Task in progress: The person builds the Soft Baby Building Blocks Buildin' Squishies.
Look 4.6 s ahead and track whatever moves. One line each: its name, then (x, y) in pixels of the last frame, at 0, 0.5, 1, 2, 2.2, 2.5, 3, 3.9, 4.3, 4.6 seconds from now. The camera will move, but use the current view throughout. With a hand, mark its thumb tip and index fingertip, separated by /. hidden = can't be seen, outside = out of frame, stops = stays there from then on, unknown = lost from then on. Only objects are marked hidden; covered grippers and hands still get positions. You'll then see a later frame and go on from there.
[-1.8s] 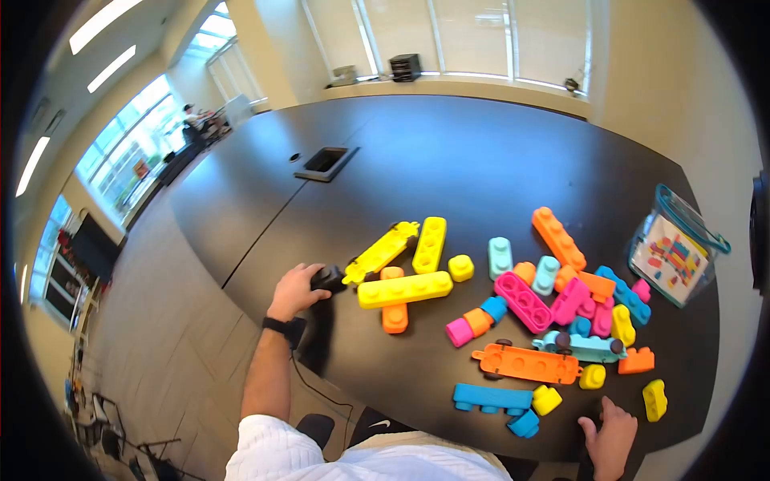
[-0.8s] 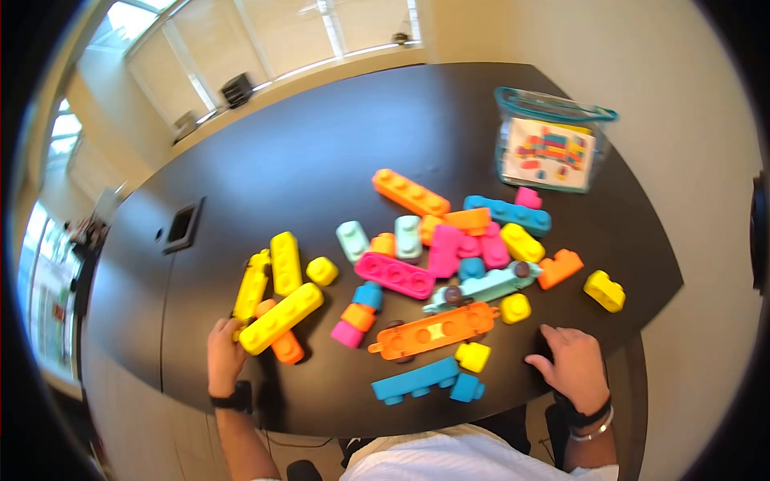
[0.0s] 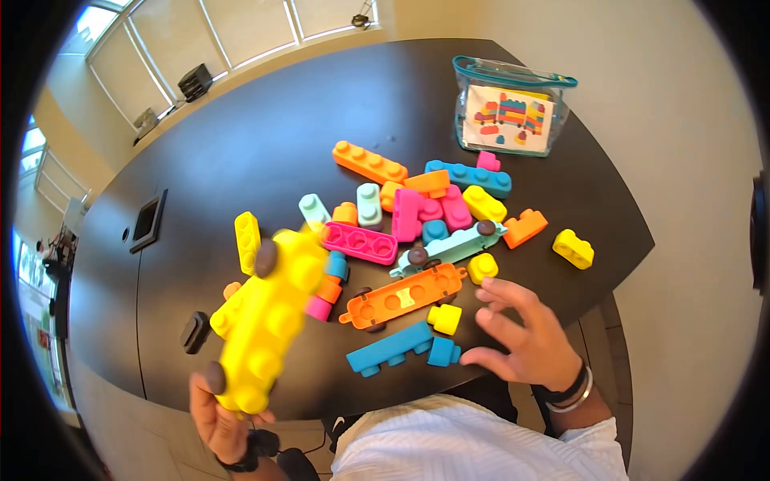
yellow wheeled train base: (269, 319) (417, 397) (400, 371) (400, 350) (401, 349) (397, 349) (396, 348) (390, 351) stops
pink single-stud block: (319, 308) (319, 308) (319, 308) (312, 311) (309, 323) (312, 345) (354, 359) (348, 365) stops
long pink block: (360, 243) (360, 243) (360, 243) (360, 243) (360, 243) (360, 243) (360, 243) (360, 243) (348, 231) (347, 223)
left hand: (218, 398)/(217, 377) (372, 445)/(364, 388) (360, 396)/(353, 363) (316, 325)/(313, 299) (311, 334)/(311, 309) (313, 361)/(309, 339) (349, 374)/(350, 354) (335, 375)/(346, 352) (343, 377)/(340, 355) (345, 378)/(339, 355)
right hand: (463, 356)/(470, 313) (452, 410)/(453, 357) (429, 390)/(426, 347) (444, 356)/(439, 317) (445, 359)/(440, 327) (446, 352)/(443, 321) (442, 349)/(437, 342) (392, 297)/(380, 272) (382, 240)/(366, 228) (389, 231)/(360, 212)

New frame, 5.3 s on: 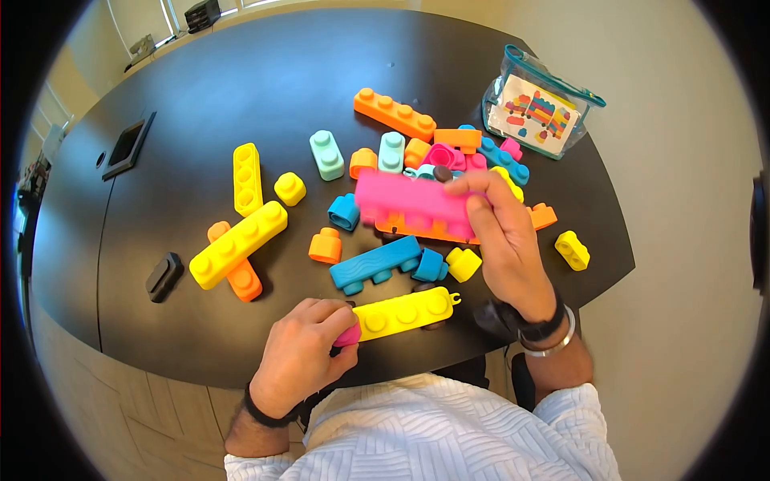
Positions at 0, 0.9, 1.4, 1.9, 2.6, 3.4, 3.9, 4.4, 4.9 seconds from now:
yellow wheeled train base: (397, 315) (389, 302) (397, 301) (392, 301) (429, 292) (401, 320) (401, 320) (401, 320) hidden
long pink block: (417, 202) (406, 314) (409, 315) (405, 316) (441, 299) (411, 313) (411, 313) (411, 313) hidden
yellow single-stud block: (463, 263) (463, 263) (463, 262) (449, 284) (373, 324) (377, 323) (377, 323) (377, 323) hidden
light blue two-stud block: (326, 155) (326, 155) (326, 155) (326, 155) (326, 155) (326, 155) (326, 155) (338, 143) (457, 311)
left hand: (349, 343)/(347, 326) (355, 345)/(352, 320) (353, 343)/(350, 319) (353, 344)/(349, 319) (353, 343)/(350, 315) (351, 351)/(343, 302) (343, 171)/(352, 152) (334, 159)/(338, 146) (402, 344)/(440, 332)
right hand: (467, 197)/(457, 182) (418, 331)/(411, 284) (464, 272)/(467, 249) (457, 303)/(453, 262) (383, 339)/(372, 318) (470, 289)/(476, 267) (542, 290)/(555, 285) (610, 448)/(629, 449) (490, 334)/(506, 314)

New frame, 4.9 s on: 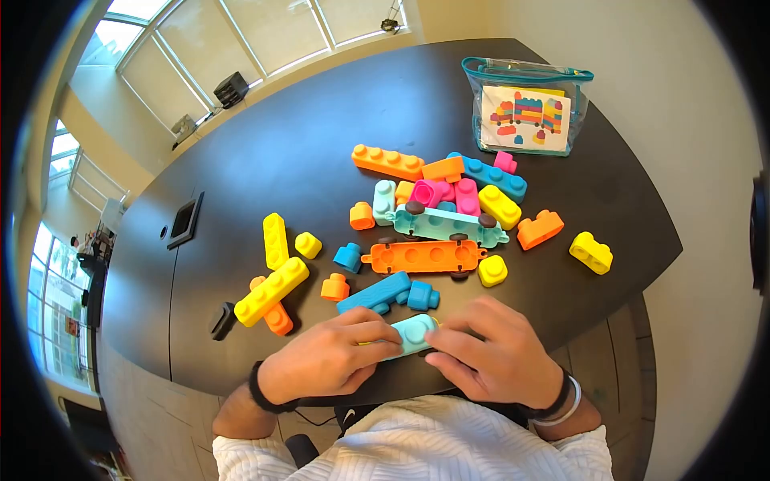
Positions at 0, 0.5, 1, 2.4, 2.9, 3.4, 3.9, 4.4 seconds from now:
pink single-stud block: (339, 353) (339, 353) (339, 353) (339, 353) (314, 348) (291, 342) stops
light blue two-stud block: (407, 335) (395, 340) (384, 344) (368, 343) stops
orange single-stud block: (334, 287) (334, 287) (334, 287) (322, 329) (345, 346) (344, 349) (354, 349) (353, 349)
orange single-stud block: (362, 215) (362, 215) (362, 215) (362, 215) (362, 215) (362, 215) (362, 215) (361, 233)
left hand: (369, 363)/(398, 354) (392, 363)/(394, 320) (374, 362)/(382, 321) (337, 350)/(314, 307) (357, 363)/(342, 329) (354, 363)/(338, 334) (356, 363)/(346, 335) (356, 363)/(343, 327)
right hand: (432, 357)/(437, 338) (412, 355)/(401, 328) (404, 352)/(385, 334) (403, 365)/(386, 343) (402, 365)/(382, 346) (384, 369)/(382, 346) (365, 244)/(358, 221) (368, 230)/(355, 223)

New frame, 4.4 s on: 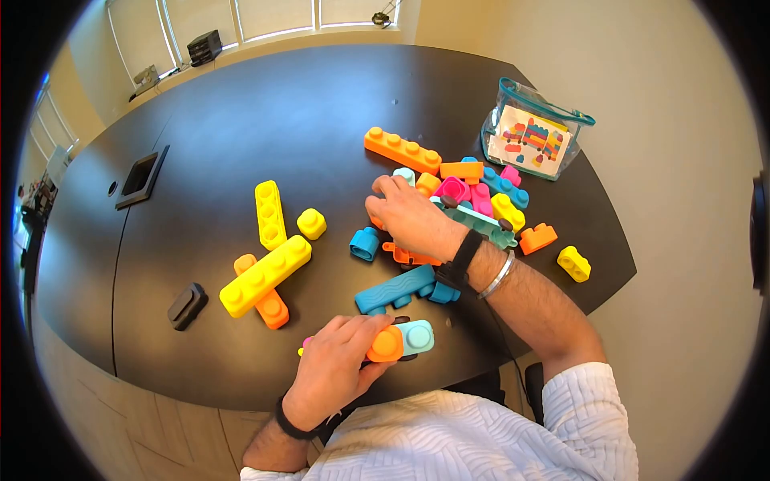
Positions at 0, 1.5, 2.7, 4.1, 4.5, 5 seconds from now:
light blue two-stud block: (414, 338) hidden hidden (382, 337) (384, 335) (377, 337)
orange single-stud block: (385, 344) (379, 346) (379, 343) (321, 352) stops
orange single-stud block: (377, 219) (417, 334) (416, 334) (361, 342) stops
light blue wheeled train base: (479, 225) (479, 225) (466, 229) (502, 316) (506, 340) (485, 332)
left hand: (391, 359)/(387, 319) (388, 355)/(384, 318) (392, 357)/(386, 317) (349, 362)/(323, 333) (350, 361)/(324, 332) (346, 362)/(317, 334)
right hand: (387, 217)/(376, 207) (418, 359)/(405, 321) (477, 259)/(485, 222) (528, 318)/(553, 303) (504, 344)/(509, 340) (447, 352)/(448, 349)

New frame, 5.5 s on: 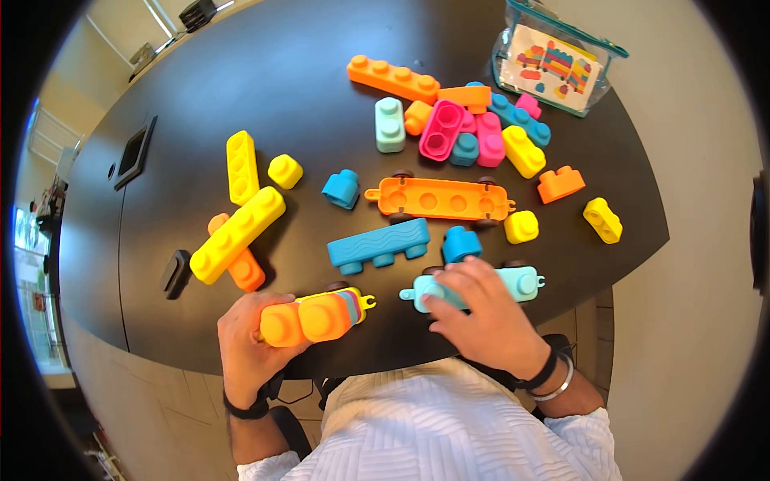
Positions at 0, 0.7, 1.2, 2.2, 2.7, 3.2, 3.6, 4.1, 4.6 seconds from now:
light blue two-stud block: (349, 308) (361, 307) (332, 314) stops
orange single-stud block: (324, 316) (337, 318) (307, 321) stops
light blue wheeled train base: (474, 289) (453, 292) (424, 296) stops
orange three-stud block: (241, 262) (241, 262) (241, 262) (242, 254) (242, 245) (235, 256) (242, 262) (263, 264) (269, 278)
yellow four-stud block: (237, 234) (237, 234) (237, 234) (236, 198) (271, 219) stops
orange four-stud block: (392, 78) (392, 78) (392, 78) (392, 78) (392, 78) (392, 78) (400, 77) (413, 71) (462, 206)
left hand: (316, 331)/(283, 300) (323, 331)/(296, 299) (254, 354)/(234, 291) (215, 278)/(222, 243) (228, 279)/(218, 242) (226, 294)/(207, 260) (229, 296)/(212, 267) (237, 299)/(227, 270) (218, 278)/(206, 247)
right hand: (437, 324)/(429, 297) (424, 327)/(412, 302) (458, 311)/(456, 292) (523, 272)/(533, 260) (497, 144)/(497, 125) (420, 96)/(420, 86) (417, 109)/(415, 103) (420, 93)/(416, 82) (534, 241)/(526, 217)

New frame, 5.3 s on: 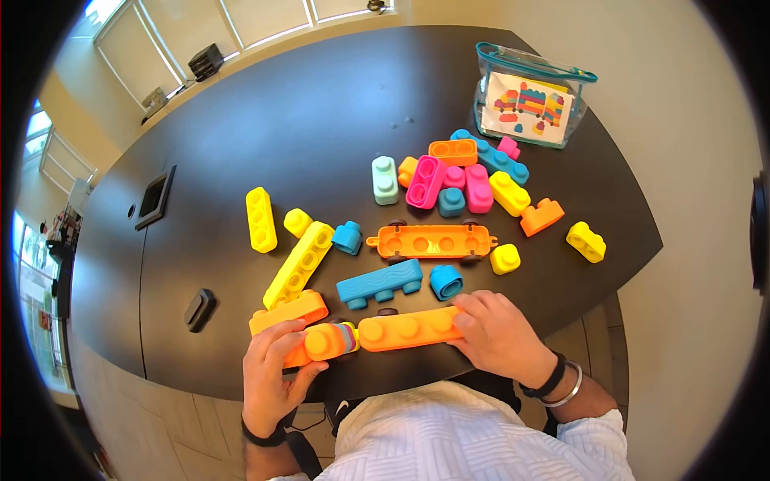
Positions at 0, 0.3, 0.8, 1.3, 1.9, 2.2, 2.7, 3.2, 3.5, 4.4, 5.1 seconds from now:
light blue two-stud block: (344, 338) (344, 339) (345, 336) (338, 341) (331, 343) (332, 344) stops
orange single-stud block: (322, 342) (322, 342) (324, 342) (317, 345) (312, 349) (311, 352) stops
blue single-stud block: (445, 281) (445, 281) (445, 281) (442, 281) (451, 285) (367, 341) stops
yellow three-stud block: (261, 219) (261, 219) (261, 219) (261, 219) (261, 219) (261, 219) (261, 219) (261, 219) (261, 219) (389, 400) (423, 331)
left hand: (330, 364)/(302, 334) (330, 361)/(300, 334) (330, 360)/(299, 334) (320, 364)/(296, 339) (312, 365)/(290, 342) (313, 366)/(293, 345) (314, 368)/(293, 346) (249, 333)/(243, 300) (250, 267)/(255, 238) (373, 458)/(352, 431) (333, 367)/(313, 331)
right hand: (453, 336)/(448, 319) (449, 338)/(424, 317) (449, 348)/(429, 318) (445, 312)/(439, 275) (447, 307)/(434, 271) (377, 358)/(361, 334) (408, 346)/(391, 301) (523, 273)/(537, 242) (517, 286)/(530, 261) (444, 422)/(438, 369) (446, 342)/(425, 317)

